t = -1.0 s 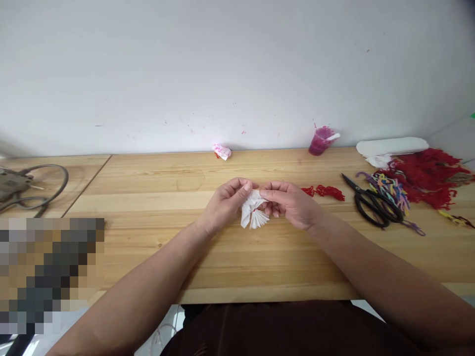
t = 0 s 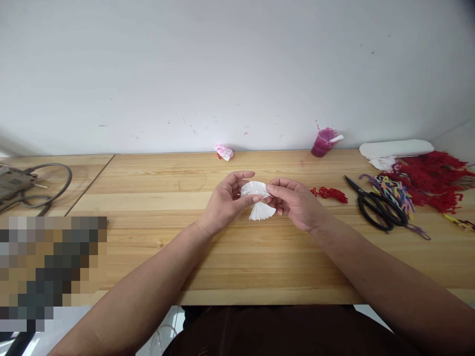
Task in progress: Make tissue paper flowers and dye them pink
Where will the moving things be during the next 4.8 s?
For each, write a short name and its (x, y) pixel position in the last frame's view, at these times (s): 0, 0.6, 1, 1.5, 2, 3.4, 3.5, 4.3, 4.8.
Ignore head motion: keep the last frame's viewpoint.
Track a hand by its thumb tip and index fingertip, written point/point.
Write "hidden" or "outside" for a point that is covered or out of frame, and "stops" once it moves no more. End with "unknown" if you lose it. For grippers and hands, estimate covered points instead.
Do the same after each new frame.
left hand: (264, 198)/(253, 176) (251, 181)/(249, 190) (266, 198)/(261, 199) (262, 192)/(257, 200) (259, 193)/(257, 199) (260, 193)/(254, 199) (260, 194)/(254, 199) (260, 193)/(254, 198) (257, 190)/(249, 196)

